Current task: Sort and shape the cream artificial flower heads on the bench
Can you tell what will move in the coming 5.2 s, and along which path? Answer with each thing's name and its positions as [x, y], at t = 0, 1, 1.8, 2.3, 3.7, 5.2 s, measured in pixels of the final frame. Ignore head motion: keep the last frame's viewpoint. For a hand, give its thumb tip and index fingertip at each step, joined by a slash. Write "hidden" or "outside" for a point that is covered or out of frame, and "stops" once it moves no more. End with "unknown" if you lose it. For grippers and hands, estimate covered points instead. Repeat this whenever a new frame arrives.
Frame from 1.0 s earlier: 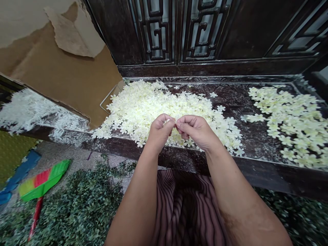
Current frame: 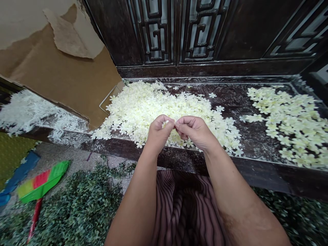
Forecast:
right hand: [173, 126]/[177, 130] [171, 124]/[178, 130] [171, 125]/[176, 129] [172, 119]/[176, 128] [174, 119]/[179, 125] [174, 124]/[179, 127]

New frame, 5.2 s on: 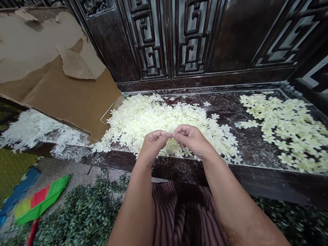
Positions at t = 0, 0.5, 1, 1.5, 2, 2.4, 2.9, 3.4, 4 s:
cream artificial flower head: [171, 135] [164, 133] [169, 133] stops
left hand: [171, 134]/[169, 140] [164, 135]/[165, 125] [173, 135]/[171, 125] [170, 132]/[170, 131] [170, 134]/[170, 131] [171, 134]/[171, 132] [172, 134]/[171, 132] stops
right hand: [169, 135]/[175, 137] [164, 132]/[169, 134] [170, 131]/[174, 132] [166, 133]/[169, 138] stops

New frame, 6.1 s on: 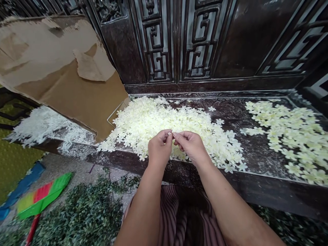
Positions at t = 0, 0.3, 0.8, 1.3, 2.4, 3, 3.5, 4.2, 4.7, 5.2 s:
left hand: [171, 135]/[173, 131] [173, 138]/[176, 131] [176, 138]/[178, 135] [177, 137]/[177, 137] [173, 137]/[177, 135] [174, 137]/[177, 135] [175, 136]/[175, 136] [174, 136]/[173, 137] [174, 136]/[173, 137] [166, 131]/[166, 133]
right hand: [170, 133]/[173, 139] [174, 133]/[177, 139] [175, 134]/[178, 138] [177, 138]/[178, 140] [174, 135]/[177, 139] [175, 137]/[178, 139] [175, 138]/[177, 139] [172, 138]/[173, 139] [174, 139]/[175, 139] [177, 138]/[179, 138]

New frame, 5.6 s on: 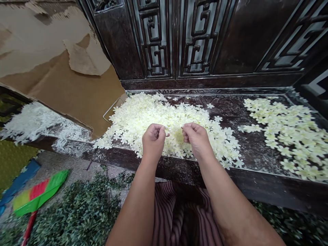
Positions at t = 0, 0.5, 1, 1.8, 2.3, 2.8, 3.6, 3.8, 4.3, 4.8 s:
cream artificial flower head: [167, 132] [171, 133] [172, 132] [173, 132] [172, 130] [164, 137] [175, 132] [172, 131] [174, 131] [175, 130]
single cream flower head: hidden hidden hidden hidden hidden [192, 121] [221, 118] stops
left hand: [165, 128]/[165, 130] [168, 130]/[172, 133] [169, 130]/[169, 136] [174, 129]/[170, 137] [173, 127]/[171, 136] [165, 126]/[172, 130] [174, 132]/[175, 128] [172, 132]/[175, 129] [173, 136]/[178, 131] [174, 133]/[176, 128]
right hand: [182, 129]/[184, 129] [175, 135]/[175, 136] [174, 135]/[174, 136] [175, 133]/[176, 135] [173, 132]/[175, 132] [186, 120]/[190, 128] [173, 129]/[179, 133] [173, 132]/[177, 136] [172, 132]/[174, 135] [174, 132]/[175, 134]

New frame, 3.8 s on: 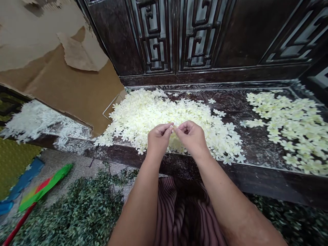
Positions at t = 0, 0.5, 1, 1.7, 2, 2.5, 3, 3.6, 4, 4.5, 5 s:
single cream flower head: hidden hidden hidden hidden hidden hidden hidden hidden hidden [179, 126] [218, 118]
left hand: [173, 128]/[175, 125] [173, 132]/[178, 127] [174, 129]/[176, 124] [177, 129]/[178, 126] [173, 125]/[171, 127] [167, 122]/[167, 124] [175, 128]/[178, 125] [175, 129]/[179, 125] [175, 129]/[179, 125] [166, 123]/[167, 125] [168, 120]/[170, 118]
right hand: [174, 128]/[178, 132] [172, 128]/[175, 132] [174, 128]/[176, 130] [176, 129]/[177, 131] [176, 131]/[176, 132] [175, 130]/[175, 131] [175, 126]/[177, 129] [177, 126]/[178, 129] [177, 127]/[178, 128] [178, 126]/[181, 127] [213, 119]/[212, 120]

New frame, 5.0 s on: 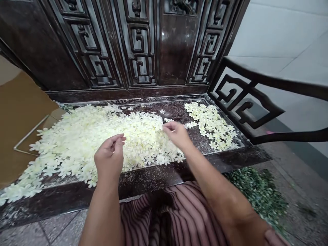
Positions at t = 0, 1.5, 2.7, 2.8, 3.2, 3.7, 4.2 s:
cream artificial flower head: [123, 139] [130, 145] [132, 145] [132, 144] [131, 145] [130, 145] [127, 144]
single cream flower head: [163, 128] [181, 128] stops
left hand: [120, 139]/[123, 136] [130, 145]/[130, 141] [133, 146]/[134, 141] [133, 147]/[134, 141] [133, 148]/[133, 142] [132, 147]/[132, 142] [131, 145]/[129, 144]
right hand: [162, 129]/[161, 130] [124, 151]/[130, 154] [132, 143]/[132, 148] [132, 144]/[133, 149] [131, 143]/[133, 150] [131, 144]/[133, 150] [128, 148]/[130, 151]

